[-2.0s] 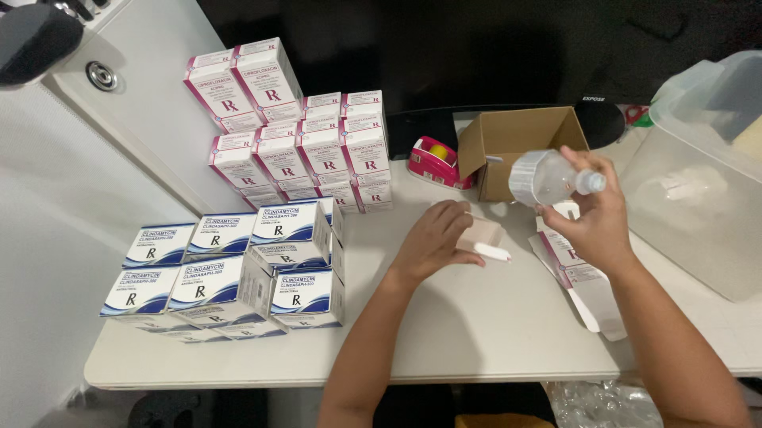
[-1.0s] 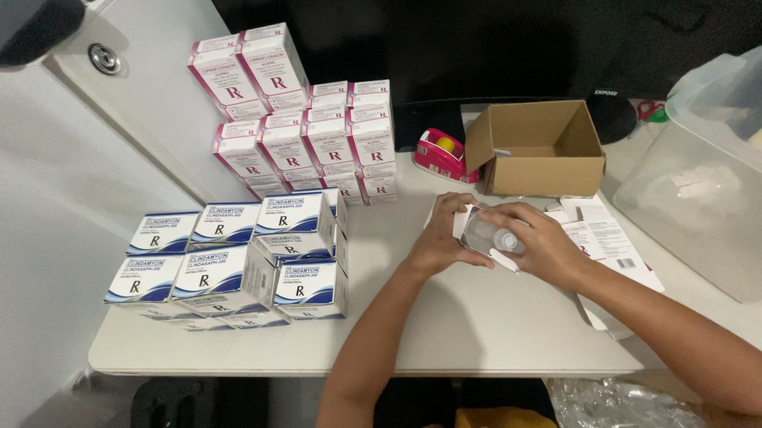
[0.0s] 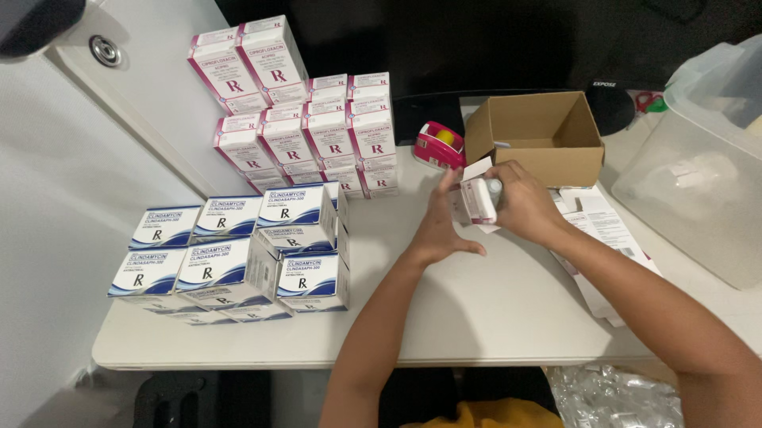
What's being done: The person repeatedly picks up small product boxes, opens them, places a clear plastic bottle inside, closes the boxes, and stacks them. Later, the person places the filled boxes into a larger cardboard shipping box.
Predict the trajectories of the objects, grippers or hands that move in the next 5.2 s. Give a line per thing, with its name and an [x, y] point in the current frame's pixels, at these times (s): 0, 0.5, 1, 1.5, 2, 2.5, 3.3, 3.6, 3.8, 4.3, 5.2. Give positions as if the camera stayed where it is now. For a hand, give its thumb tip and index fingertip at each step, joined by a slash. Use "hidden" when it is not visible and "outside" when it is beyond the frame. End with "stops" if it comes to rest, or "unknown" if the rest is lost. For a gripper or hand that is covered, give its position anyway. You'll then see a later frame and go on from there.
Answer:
pink and white medicine box: [479, 200] [472, 204] [467, 211] [459, 213] [467, 209] [470, 216] [474, 222] [474, 223] [474, 224] [472, 194] [313, 47]
left hand: [487, 248]/[450, 173] [467, 229]/[461, 180] [459, 237]/[459, 187] [457, 241]/[458, 189] [472, 234]/[466, 182] [443, 195]/[451, 182] [457, 206]/[469, 190] [464, 209]/[470, 193] [467, 215]/[472, 194] [422, 183]/[417, 162] [416, 178]/[405, 160]
right hand: [480, 219]/[488, 176] [480, 218]/[478, 186] [493, 219]/[477, 206] [494, 229]/[460, 221] [494, 224]/[464, 223] [505, 178]/[492, 174] [483, 215]/[478, 207] [486, 214]/[481, 209] [487, 216]/[482, 211] [477, 204]/[475, 180] [339, 58]/[325, 5]

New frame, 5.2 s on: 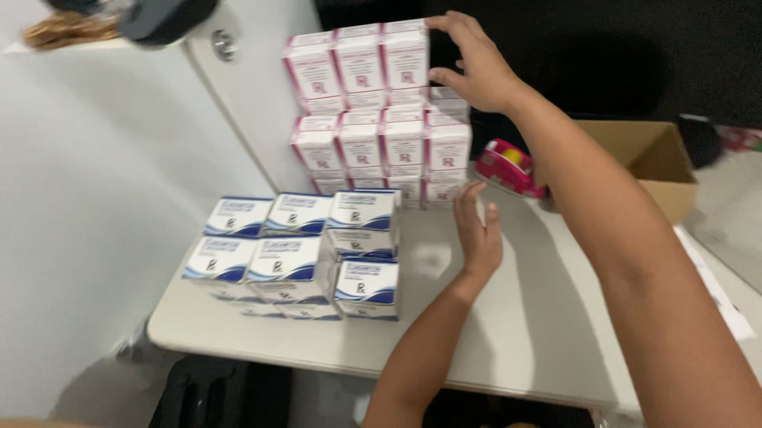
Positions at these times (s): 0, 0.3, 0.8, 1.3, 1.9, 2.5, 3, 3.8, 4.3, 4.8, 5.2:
pink and white medicine box: [735, 347] [735, 347] [735, 347] [735, 347] [735, 347] [748, 289] outside [588, 247] [581, 248] [564, 243] [518, 248]
brown cardboard box: [625, 166] [611, 184] [623, 183] [621, 169] [651, 181] [624, 179] stops
folded paper leaflet: hidden hidden [657, 202] [740, 155] [760, 300] [663, 302] stops
clear plastic storage bin: [732, 214] [732, 214] [732, 214] [732, 214] [732, 214] [732, 214] [732, 214] [732, 214] [732, 214] [732, 214] outside
left hand: [493, 202]/[483, 183] [563, 225]/[558, 196] [578, 244]/[590, 238] [595, 224]/[608, 211] [625, 196]/[640, 183] [632, 239]/[632, 219] [621, 317]/[687, 272] [567, 259]/[544, 200] [573, 265]/[539, 200] [563, 248]/[528, 196] [512, 233]/[478, 195]
right hand: [435, 76]/[434, 25] [600, 165]/[599, 153] [641, 214]/[622, 198] [665, 189]/[663, 179] [634, 302]/[620, 298] [641, 309]/[688, 265] [703, 300]/[714, 258] [632, 201]/[626, 173] [581, 232]/[575, 216] [579, 258]/[569, 211] outside

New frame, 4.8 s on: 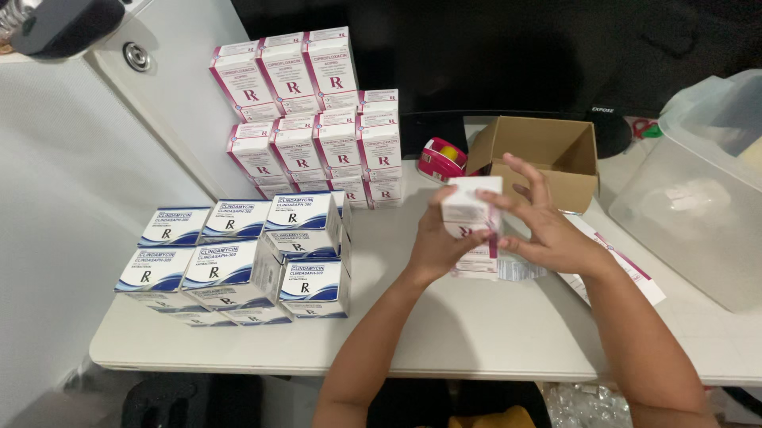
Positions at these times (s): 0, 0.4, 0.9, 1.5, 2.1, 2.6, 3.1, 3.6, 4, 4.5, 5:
pink and white medicine box: [473, 226] [449, 237] [425, 239] stops
folded paper leaflet: [520, 270] [520, 270] [520, 270] [520, 270] [520, 270] [511, 269] [561, 237] [531, 254] [519, 257] [539, 273] [540, 275]
clear plastic storage bin: [698, 188] [758, 182] outside outside outside [694, 188] stops
clear plastic bottle: hidden hidden hidden [700, 241] outside [534, 258] [505, 296] [505, 296] [503, 298] [509, 270] [511, 268]
left hand: [486, 232]/[452, 187] [446, 223]/[414, 191] [681, 252]/[736, 217] [681, 278]/[686, 277] [608, 217]/[622, 171] [484, 263]/[483, 264] [512, 233]/[517, 231] [493, 303]/[496, 256] [495, 325]/[498, 283] [497, 294]/[492, 257] [509, 293]/[502, 248]
right hand: [495, 240]/[483, 197] [681, 183]/[682, 143] [709, 294]/[727, 274] [682, 251]/[676, 208] outside [534, 287]/[531, 242] [540, 267]/[567, 230] [538, 262]/[533, 255] [540, 266]/[536, 258] [530, 270]/[525, 258] [534, 270]/[523, 257]

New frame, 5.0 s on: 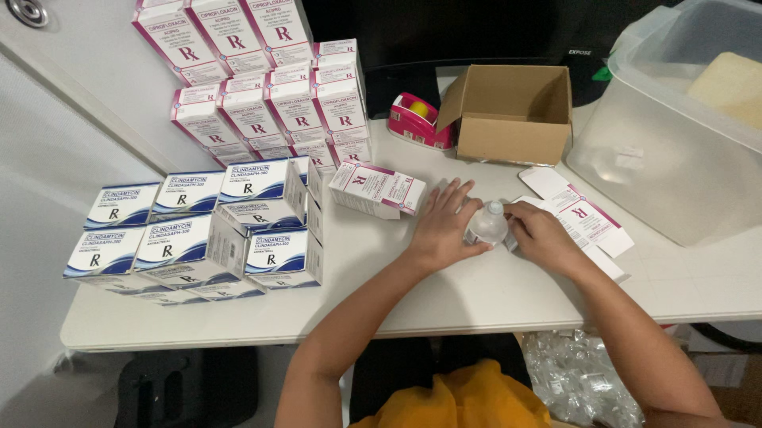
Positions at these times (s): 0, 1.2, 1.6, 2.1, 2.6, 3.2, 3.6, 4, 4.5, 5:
pink and white medicine box: [375, 190] [375, 190] [377, 187] [435, 197] [450, 210] [451, 205] [448, 221] [448, 223] [453, 228] [458, 233]
folded paper leaflet: [506, 234] [477, 213] [476, 212] [461, 194] [446, 193] hidden hidden hidden hidden hidden
clear plastic bottle: [487, 224] [483, 201] [492, 201] [473, 181] [464, 186] [450, 200] [456, 192] [457, 203] [460, 211] [469, 224]
left hand: [487, 248]/[478, 203] [459, 244]/[459, 200] [413, 197]/[415, 164] [442, 177]/[443, 139] [431, 216]/[439, 169] [445, 184]/[450, 164] [432, 162]/[459, 168] [431, 160]/[465, 166] [418, 174]/[452, 173] [419, 189]/[455, 178]
right hand: [512, 223]/[501, 211] [482, 224]/[496, 187] [488, 220]/[500, 182] [490, 197]/[476, 172] [473, 211]/[472, 159] [473, 221]/[451, 177] [471, 218]/[459, 171] [478, 227]/[451, 187] [481, 241]/[450, 194] [483, 246]/[460, 206]

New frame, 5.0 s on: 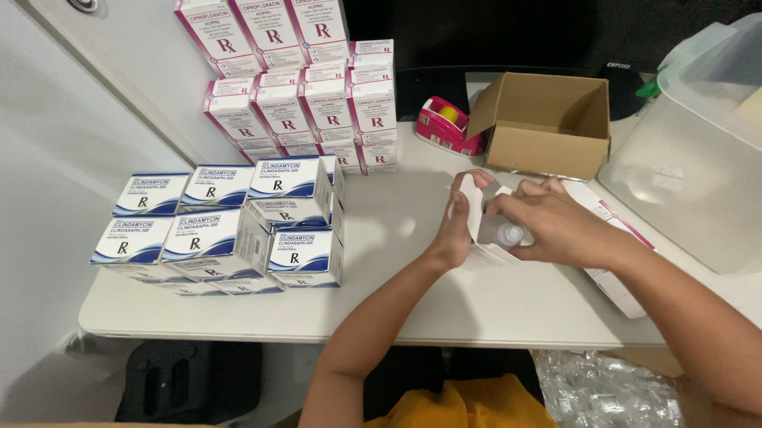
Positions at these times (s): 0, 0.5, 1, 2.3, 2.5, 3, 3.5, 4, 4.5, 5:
pink and white medicine box: [489, 240] [491, 236] [493, 234] [482, 214] [481, 214] [479, 215] [483, 206] [416, 140] [387, 8] outside
left hand: [452, 193]/[486, 184] [448, 208]/[486, 184] [447, 194]/[494, 187] [471, 202]/[477, 175] [460, 192]/[472, 178] [460, 197]/[480, 190] [465, 191]/[465, 168] [382, 162]/[372, 150] [401, 150]/[377, 119] [405, 149]/[383, 121]
right hand: [511, 255]/[490, 212] [512, 263]/[498, 234] [517, 263]/[503, 238] [515, 197]/[502, 201] [517, 186]/[517, 173] [499, 217]/[494, 205] [490, 221]/[490, 198] [420, 148]/[424, 120] outside outside

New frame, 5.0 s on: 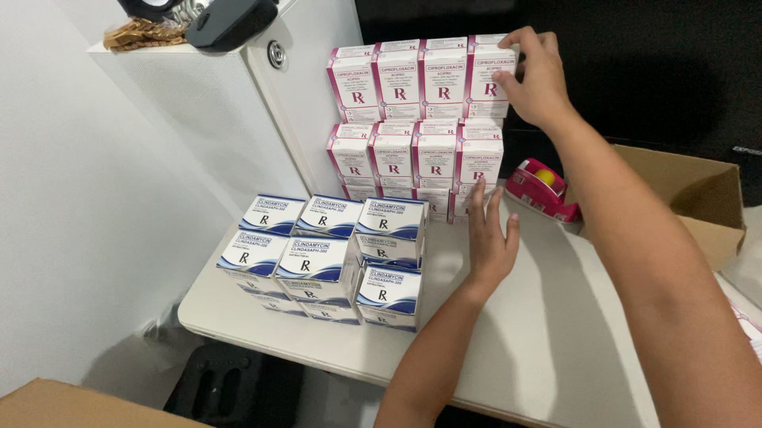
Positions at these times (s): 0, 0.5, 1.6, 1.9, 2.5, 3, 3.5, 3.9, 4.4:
pink and white medicine box: [491, 76] [490, 76] [502, 88] stops
pink and white medicine box: [756, 362] [756, 362] [756, 362] [756, 362] [756, 362] outside [533, 295] [559, 263] [603, 245]
clear plastic bottle: outside outside outside outside outside outside [714, 312] [733, 322] [753, 313]
left hand: [514, 216]/[498, 188] [516, 212]/[501, 186] [752, 309]/outside outside outside [731, 413]/[755, 359] [595, 350]/[568, 273] [570, 273]/[539, 230] [568, 246]/[549, 203]
right hand: [497, 75]/[506, 47] [459, 69]/[468, 31] outside outside outside outside [684, 335]/[734, 306] [679, 313]/[703, 292] [606, 238]/[617, 214]

